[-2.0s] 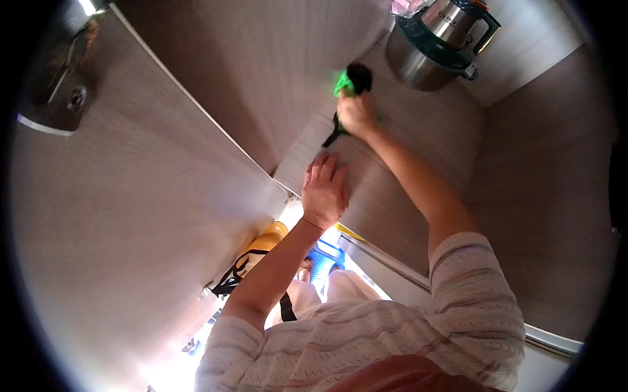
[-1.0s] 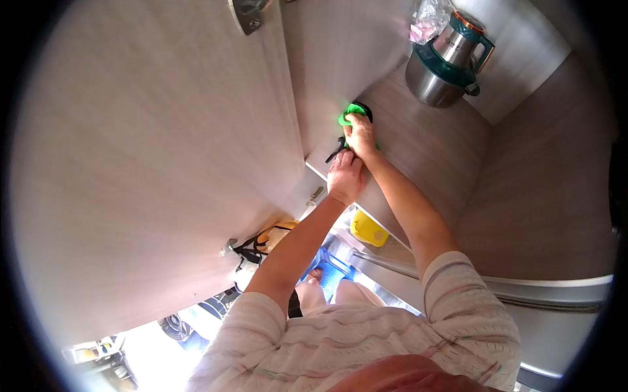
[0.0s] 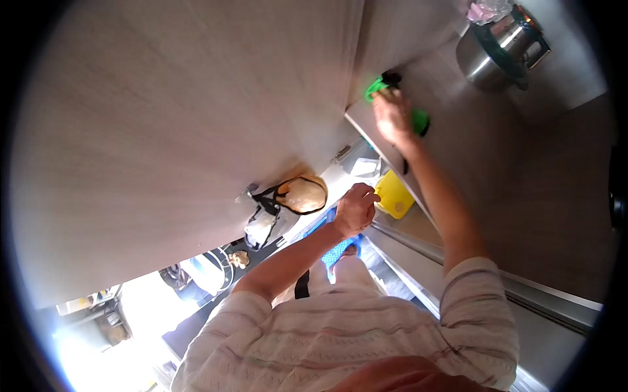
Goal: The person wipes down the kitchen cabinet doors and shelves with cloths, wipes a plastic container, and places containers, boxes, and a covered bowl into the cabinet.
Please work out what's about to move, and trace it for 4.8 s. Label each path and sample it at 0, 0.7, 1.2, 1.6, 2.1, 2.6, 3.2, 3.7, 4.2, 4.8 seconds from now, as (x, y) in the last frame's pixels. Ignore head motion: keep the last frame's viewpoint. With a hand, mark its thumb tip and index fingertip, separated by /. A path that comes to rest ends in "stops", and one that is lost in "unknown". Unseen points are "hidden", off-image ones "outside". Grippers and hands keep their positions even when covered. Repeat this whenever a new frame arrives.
green cloth with black trim: (394, 100) (373, 88) (304, 162) (195, 161) (319, 85) (360, 86) (347, 115) (367, 81) (382, 74) (474, 24)
left hand: (370, 203)/(378, 199) (358, 228)/(366, 224) (331, 242)/(335, 237) (299, 262)/(300, 259) (202, 237)/(194, 225) (196, 220)/(189, 209) (192, 222)/(184, 224) (194, 224)/(188, 216) stops
right hand: (377, 100)/(378, 93) (383, 63)/(386, 53) (299, 150)/(298, 141) (207, 158)/(195, 155) outside (366, 22)/(380, 11) (370, 47)/(379, 43) (383, 18)/(403, 8) (391, 8)/outside unknown

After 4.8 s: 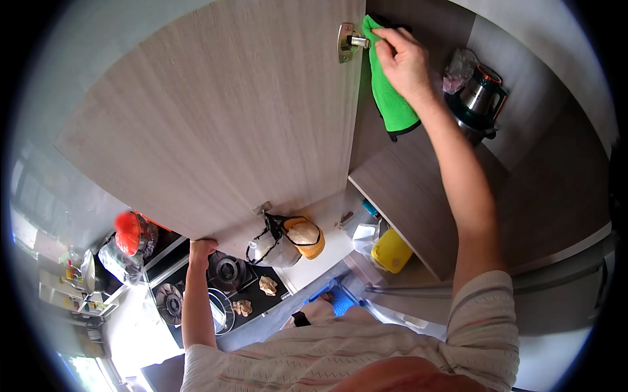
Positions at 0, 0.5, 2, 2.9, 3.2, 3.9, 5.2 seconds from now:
green cloth with black trim: (390, 86) (399, 90) (314, 298) (305, 271) (288, 272) stops
yellow plastic container with lid: (391, 250) (391, 250) (391, 250) (389, 247) (386, 246) (344, 269) (259, 319)
left hand: (215, 245)/(213, 235) (216, 243)/(213, 232) (313, 294)/(311, 290) (304, 283)/(301, 272) (311, 283)/(307, 274) (335, 278)/(335, 273) (263, 332)/(272, 328)
right hand: (378, 41)/(374, 31) (390, 37)/(382, 29) (378, 283)/(377, 284) (397, 267)/(396, 268) (395, 266)/(394, 266) (365, 285)/(364, 287) (282, 294)/(282, 294)

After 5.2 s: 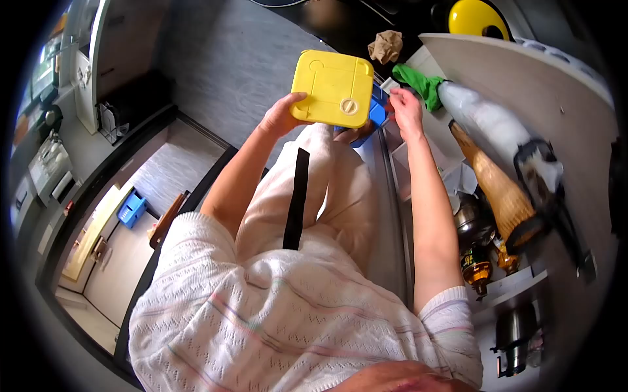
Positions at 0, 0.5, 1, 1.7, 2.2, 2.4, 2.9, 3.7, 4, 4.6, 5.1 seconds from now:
yellow plastic container with lid: (333, 88) (312, 79) (301, 66) (314, 63) (311, 65) (311, 69) (318, 80) (334, 80) (335, 82) (343, 95) (339, 98)
crumpled brown paper towel: hidden (322, 23) (318, 65) (329, 57) (320, 73) (338, 64) (323, 75) (332, 72) (336, 88) (362, 69) (360, 116)
left hand: (303, 92)/(315, 92) (300, 98)/(301, 93) (303, 86)/(295, 77) (309, 78)/(308, 71) (304, 79)/(304, 75) (306, 82)/(303, 77) (313, 94)/(310, 88) (327, 94)/(322, 83) (326, 96)/(323, 85) (327, 105)/(331, 99) (322, 106)/(326, 100)
right hand: (390, 95)/(388, 91) (329, 21)/(327, 13) (322, 71)/(324, 64) (328, 66)/(333, 59) (320, 80)/(322, 74) (336, 75)/(339, 70) (322, 75)/(328, 69) (338, 81)/(338, 73) (340, 95)/(341, 88) (363, 70)/(368, 66) (362, 127)/(366, 121)

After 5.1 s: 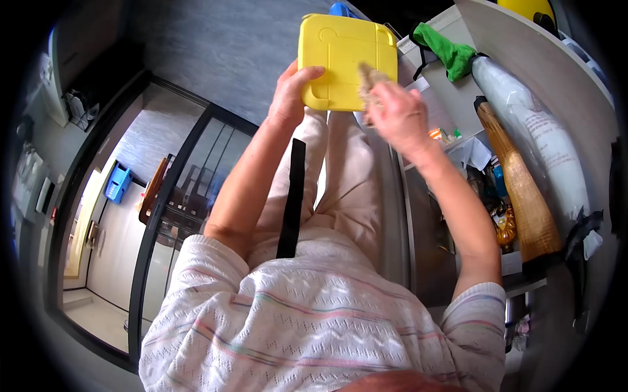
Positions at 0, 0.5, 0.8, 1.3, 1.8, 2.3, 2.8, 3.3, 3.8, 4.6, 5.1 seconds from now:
yellow plastic container with lid: (347, 63) (342, 60) (362, 81) (362, 102) (366, 97) (358, 134) (361, 144) (366, 139) (369, 110) (356, 125) (356, 126)
crumpled brown paper towel: (371, 82) (371, 76) (369, 68) (394, 51) (401, 75) (391, 102) (359, 116) (405, 157) (420, 98) (370, 117) (372, 115)
left hand: (316, 68)/(322, 58) (315, 72)/(318, 58) (335, 90)/(342, 75) (351, 120)/(331, 72) (345, 125)/(342, 69) (342, 141)/(353, 95) (348, 150)/(356, 106) (347, 148)/(350, 102) (352, 105)/(347, 96) (341, 111)/(336, 108) (340, 112)/(336, 108)
right hand: (373, 98)/(378, 91) (370, 89)/(376, 83) (370, 66)/(376, 60) (388, 51)/(396, 51) (393, 75)/(397, 74) (384, 104)/(384, 101) (359, 120)/(360, 113) (396, 152)/(396, 145) (414, 97)/(417, 92) (364, 124)/(371, 116) (366, 120)/(373, 115)

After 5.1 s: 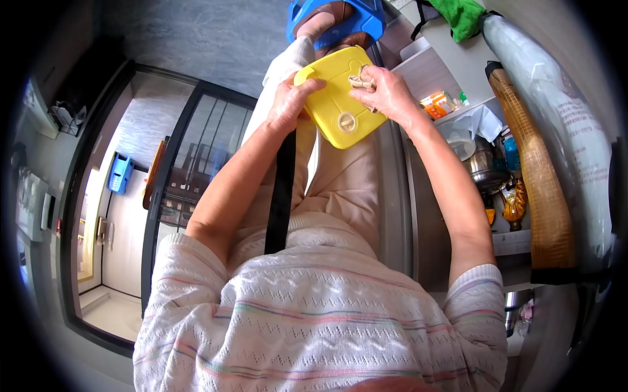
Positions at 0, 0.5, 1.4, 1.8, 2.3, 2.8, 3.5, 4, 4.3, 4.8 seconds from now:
yellow plastic container with lid: (343, 97) (341, 97) (321, 67) (330, 65) (330, 66) (337, 48) (330, 57) (345, 99) (346, 108) (353, 125)
crumpled brown paper towel: (362, 82) (360, 81) (334, 93) (343, 93) (373, 37) (344, 54) hidden hidden hidden hidden
left hand: (322, 82)/(319, 78) (319, 83)/(317, 79) (291, 61)/(292, 64) (296, 58)/(299, 56) (295, 58)/(302, 55) (296, 54)/(301, 40) (298, 43)/(304, 43) (337, 65)/(325, 73) (347, 75)/(332, 78) (360, 136)/(359, 96)
right hand: (356, 90)/(364, 82) (358, 85)/(365, 79) (333, 104)/(338, 99) (347, 94)/(351, 87) (368, 39)/(375, 31) (336, 79)/(333, 62) (367, 53)/(367, 41) (345, 119)/(347, 118) (358, 110)/(362, 106) (371, 111)/(380, 111)

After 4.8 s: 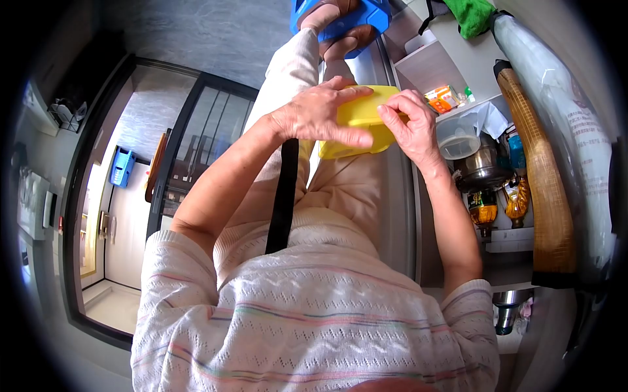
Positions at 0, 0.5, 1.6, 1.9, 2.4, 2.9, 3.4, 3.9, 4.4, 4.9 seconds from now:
yellow plastic container with lid: (361, 122) (365, 131) (371, 126) (350, 170) (346, 214) (349, 212) (356, 212) (347, 209) (337, 200) (331, 204)
left hand: (368, 133)/(366, 91) (381, 104)/(387, 97) (352, 111)/(363, 96) (342, 132)/(352, 114) (374, 186)/(383, 159) (377, 191)/(383, 148) (384, 194)/(386, 150) (367, 164)/(375, 154) (350, 148)/(363, 151) (337, 149)/(360, 154)
right hand: (379, 108)/(388, 108) (386, 113)/(399, 121) (431, 116)/(426, 110) (391, 121)/(384, 120) (390, 185)/(385, 175) (394, 189)/(388, 174) (398, 179)/(388, 162) (392, 160)/(381, 166) (370, 157)/(362, 155) (403, 183)/(405, 184)

